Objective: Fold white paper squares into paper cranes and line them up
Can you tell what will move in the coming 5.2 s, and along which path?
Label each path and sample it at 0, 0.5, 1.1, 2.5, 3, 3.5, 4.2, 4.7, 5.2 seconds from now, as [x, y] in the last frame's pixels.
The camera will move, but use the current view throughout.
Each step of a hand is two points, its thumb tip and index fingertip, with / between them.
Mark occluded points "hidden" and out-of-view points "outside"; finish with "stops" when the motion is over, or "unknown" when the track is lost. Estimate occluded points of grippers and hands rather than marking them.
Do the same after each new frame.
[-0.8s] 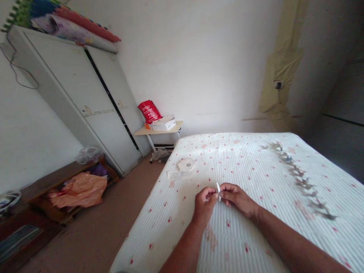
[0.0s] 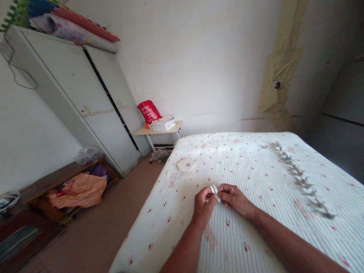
partly folded white paper crane: [215, 192] [214, 192] [214, 192] [213, 192] [213, 191] [213, 192] [216, 194] [217, 198] [220, 198]
left hand: [215, 196]/[216, 199] [214, 194]/[215, 199] [214, 194]/[214, 200] [213, 195]/[213, 200] [214, 194]/[214, 198] [215, 193]/[213, 196] [211, 196]/[215, 199] [213, 204]/[214, 206] [212, 198]/[214, 198]
right hand: [216, 193]/[219, 198] [216, 193]/[219, 198] [216, 192]/[218, 198] [215, 195]/[219, 199] [215, 193]/[218, 198] [215, 195]/[219, 201] [223, 195]/[222, 200] [225, 201]/[222, 205] [229, 195]/[224, 197]

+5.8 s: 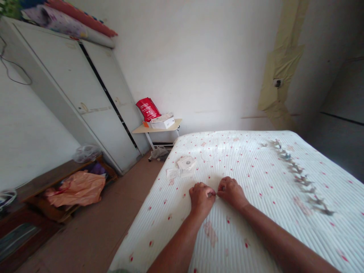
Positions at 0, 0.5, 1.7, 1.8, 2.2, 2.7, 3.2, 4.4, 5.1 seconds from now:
left hand: [214, 196]/[215, 196] [213, 201]/[218, 199] [213, 202]/[218, 197] [213, 203]/[217, 197] [212, 205]/[212, 196] [218, 209]/[220, 197] [218, 209]/[220, 197] [214, 194]/[218, 196] [212, 193]/[217, 191]

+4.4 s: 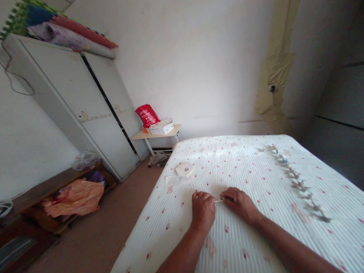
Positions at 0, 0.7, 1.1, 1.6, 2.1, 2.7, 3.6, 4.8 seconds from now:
left hand: [212, 202]/[216, 204] [210, 201]/[216, 199] [211, 202]/[216, 200] [212, 203]/[218, 202] [211, 202]/[219, 203] [213, 204]/[221, 202] [213, 208]/[221, 199] [215, 207]/[210, 186]
right hand: [226, 199]/[221, 199] [224, 196]/[221, 197] [223, 197]/[221, 200] [223, 203]/[219, 203] [221, 206]/[218, 206] [221, 202]/[219, 207] [220, 205]/[217, 208] [220, 202]/[221, 202]

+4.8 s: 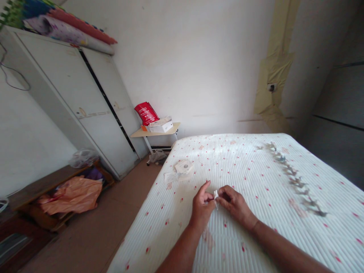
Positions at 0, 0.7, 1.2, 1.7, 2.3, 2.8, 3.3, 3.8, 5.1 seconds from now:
partly folded white paper crane: [216, 196] [217, 196] [218, 196] [217, 197] [216, 197] [216, 197] [216, 194] [216, 196] [221, 202]
left hand: [214, 202]/[210, 182] [215, 202]/[209, 181] [215, 203]/[210, 181] [216, 201]/[210, 182] [215, 200]/[211, 186] [213, 199]/[216, 198] [213, 196]/[212, 197] [212, 200]/[217, 196] [217, 205]/[221, 205]
right hand: [219, 198]/[220, 198] [218, 196]/[222, 200] [217, 198]/[219, 200] [216, 195]/[222, 201] [216, 197]/[220, 202] [220, 197]/[220, 201] [219, 196]/[220, 197] [225, 196]/[224, 199] [225, 201]/[222, 207]

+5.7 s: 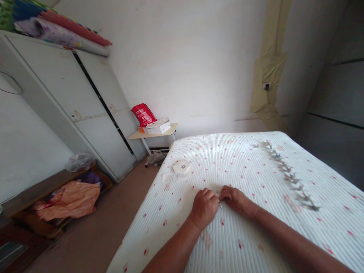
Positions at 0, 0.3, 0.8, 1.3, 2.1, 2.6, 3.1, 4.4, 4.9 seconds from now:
right hand: [226, 199]/[220, 205] [228, 201]/[220, 203] [222, 196]/[221, 202] [223, 195]/[221, 198] [220, 194]/[221, 195] [220, 193]/[221, 193] [221, 192]/[223, 194] [219, 183]/[223, 188] [220, 187]/[223, 190]

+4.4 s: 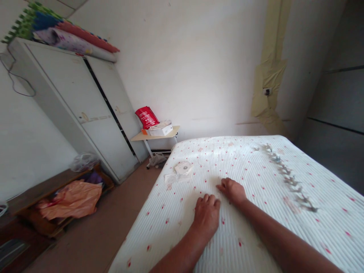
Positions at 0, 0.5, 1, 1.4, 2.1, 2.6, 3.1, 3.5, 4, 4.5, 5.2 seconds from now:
left hand: [217, 207]/[219, 204] [216, 206]/[219, 202] [211, 205]/[217, 201] [213, 198]/[216, 195] [216, 199]/[218, 196] [216, 199]/[219, 196] [216, 197]/[219, 198] [214, 197]/[218, 198] [217, 198]/[219, 198] [216, 198]/[218, 198] [214, 199]/[219, 196]
right hand: [220, 185]/[224, 189] [221, 188]/[224, 191] [228, 198]/[220, 193] [227, 199]/[222, 196] [227, 198]/[222, 196] [226, 199]/[223, 197] [223, 195]/[222, 198] [223, 195]/[223, 199] [223, 195]/[222, 199] stops

